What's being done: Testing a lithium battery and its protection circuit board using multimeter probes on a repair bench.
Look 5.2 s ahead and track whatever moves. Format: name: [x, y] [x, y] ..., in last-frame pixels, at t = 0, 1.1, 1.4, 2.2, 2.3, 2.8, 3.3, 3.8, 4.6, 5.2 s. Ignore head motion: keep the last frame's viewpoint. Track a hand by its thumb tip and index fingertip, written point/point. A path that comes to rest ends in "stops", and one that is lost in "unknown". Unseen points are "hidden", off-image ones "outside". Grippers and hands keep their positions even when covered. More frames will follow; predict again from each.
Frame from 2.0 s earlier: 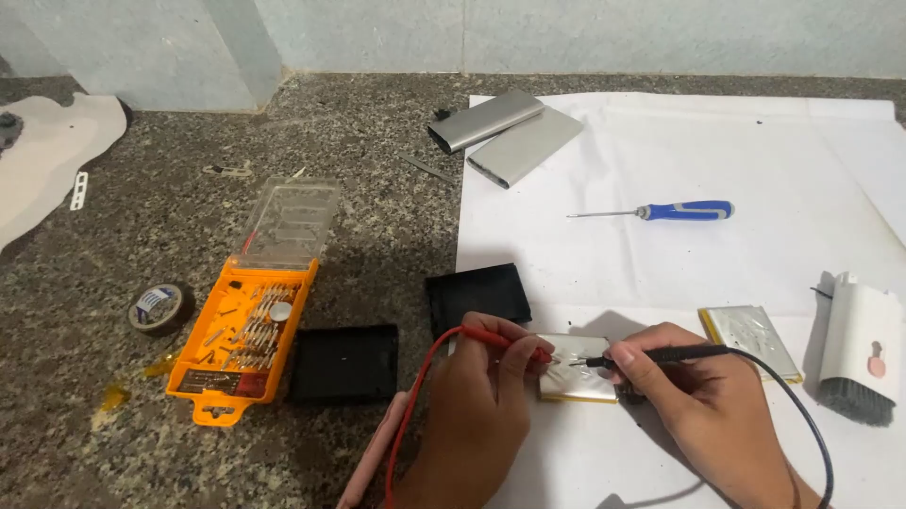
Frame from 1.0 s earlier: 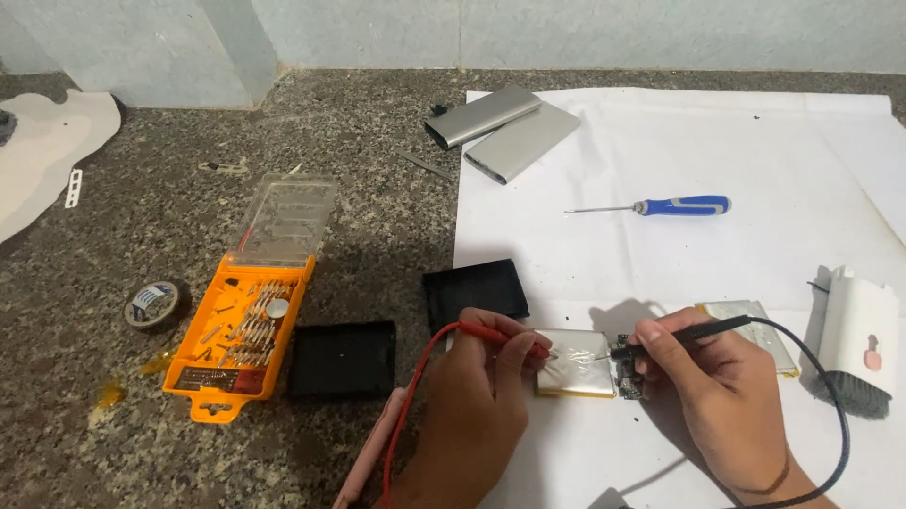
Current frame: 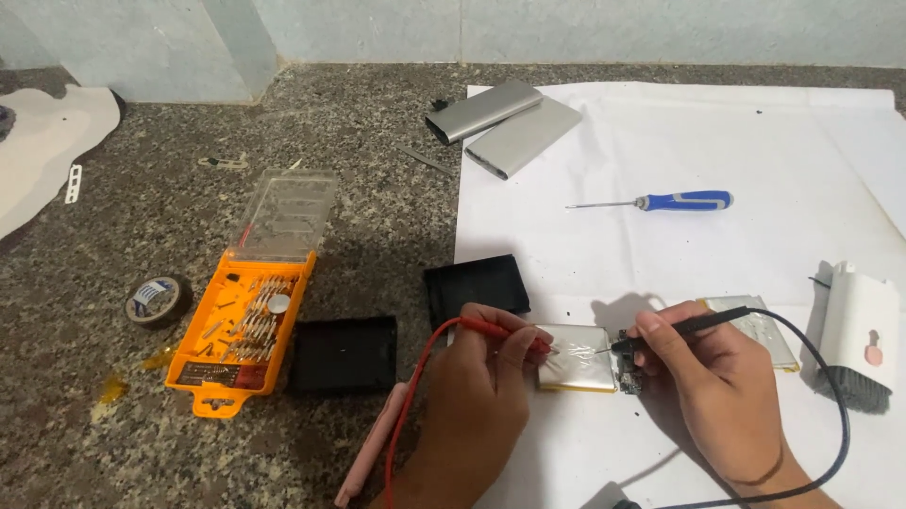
black multimeter probe: [678, 328] [667, 333] [667, 333] [667, 336] [666, 335] [666, 337] [667, 338] [668, 338] [662, 340] [657, 338]
right hand: [648, 322]/[642, 334] [649, 319]/[621, 341] [647, 317]/[618, 343] [646, 321]/[621, 356] [647, 322]/[618, 351] [646, 326]/[617, 356] [647, 325]/[619, 361] [645, 324]/[617, 355] stops

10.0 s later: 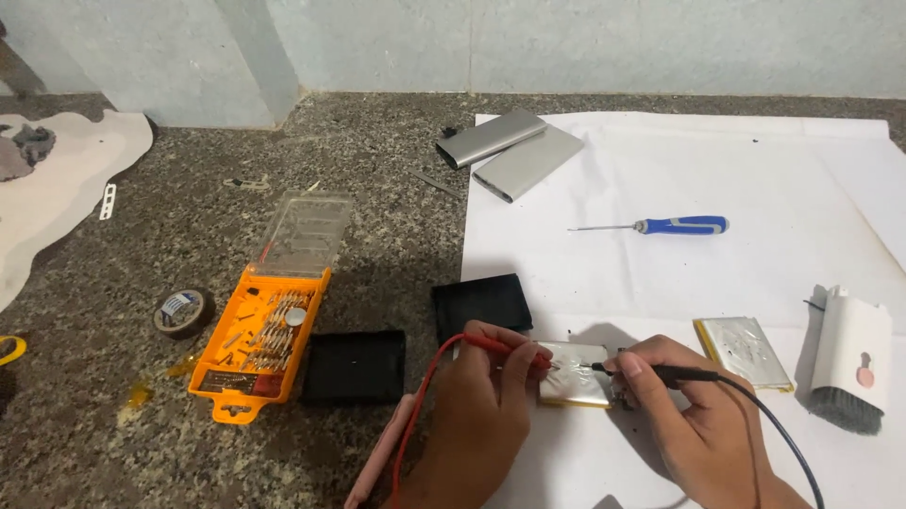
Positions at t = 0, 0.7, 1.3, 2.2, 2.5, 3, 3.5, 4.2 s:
red multimeter probe: [504, 349] [504, 349] [502, 350] [504, 350] [504, 349] [506, 351] [509, 352] [517, 384]
left hand: [529, 346]/[528, 350] [527, 344]/[527, 350] [526, 345]/[526, 350] [528, 345]/[526, 350] [528, 345]/[526, 350] [530, 346]/[526, 350] [534, 345]/[531, 352] [576, 404]/[529, 395]

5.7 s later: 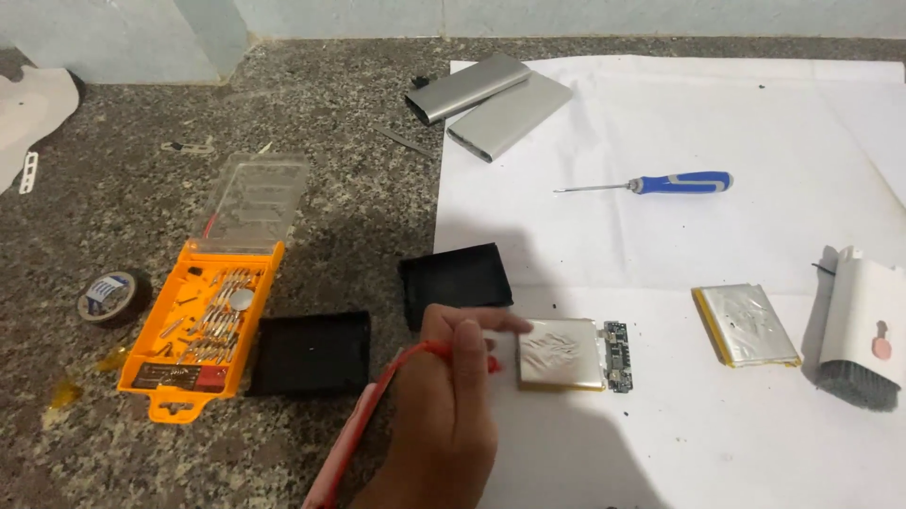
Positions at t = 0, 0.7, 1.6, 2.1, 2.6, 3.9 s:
red multimeter probe: [460, 355] [474, 344] stops
black multimeter probe: hidden [664, 380] [645, 377] [645, 389] [645, 395] [659, 392]
left hand: [467, 328]/[512, 345] [499, 329]/[502, 341] stops

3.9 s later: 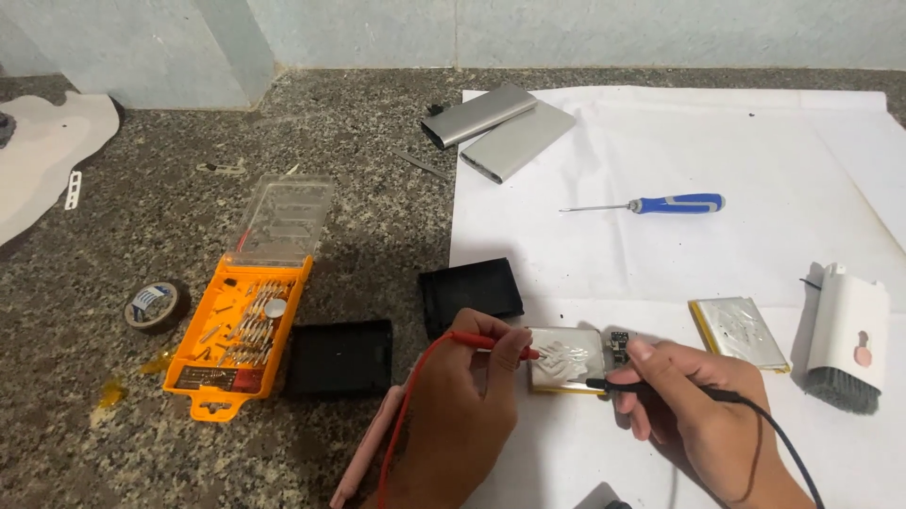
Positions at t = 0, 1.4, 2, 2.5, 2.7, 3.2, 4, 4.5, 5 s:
right hand: [631, 343]/[607, 377] [600, 371]/[618, 394] [602, 380]/[627, 400] [600, 374]/[619, 391] [594, 372]/[610, 395] [595, 370]/[621, 399] [605, 379]/[634, 405] [603, 386]/[631, 409] [593, 392]/[616, 413]

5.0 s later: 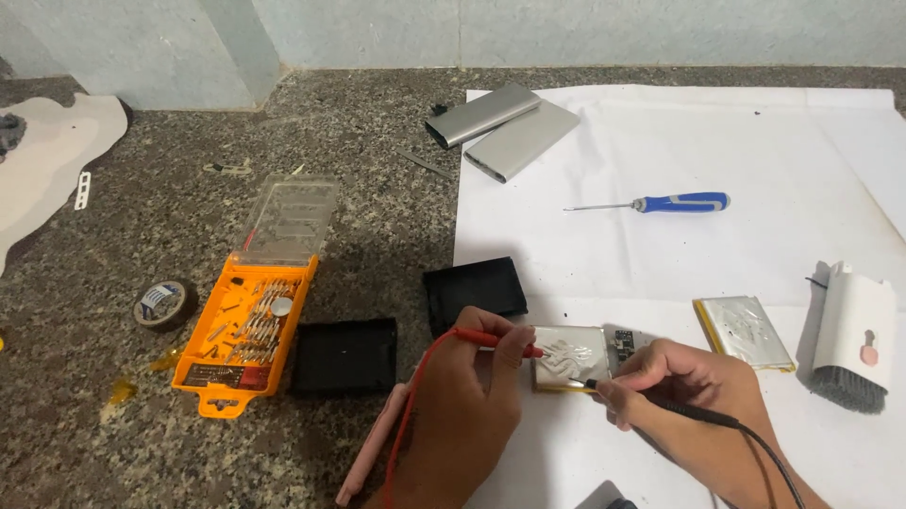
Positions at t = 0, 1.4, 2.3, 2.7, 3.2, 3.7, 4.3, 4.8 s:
red multimeter probe: [497, 342] [497, 342] [496, 347] [496, 345] [497, 346] hidden hidden [475, 380]
black multimeter probe: [662, 403] [657, 401] [687, 392] [680, 358] [662, 344] [647, 389] [601, 444] [700, 345]
left hand: [521, 328]/[521, 345] [523, 329]/[523, 346] [515, 330]/[523, 346] [517, 331]/[523, 346] [518, 333]/[523, 347] outside outside [489, 341]/[546, 392]
right hand: [598, 390]/[621, 411] [598, 395]/[612, 405] [621, 375]/[660, 400] [635, 349]/[639, 338] [640, 331]/[616, 350] [628, 377]/[585, 386] [578, 433]/[550, 447] [698, 319]/[641, 353]

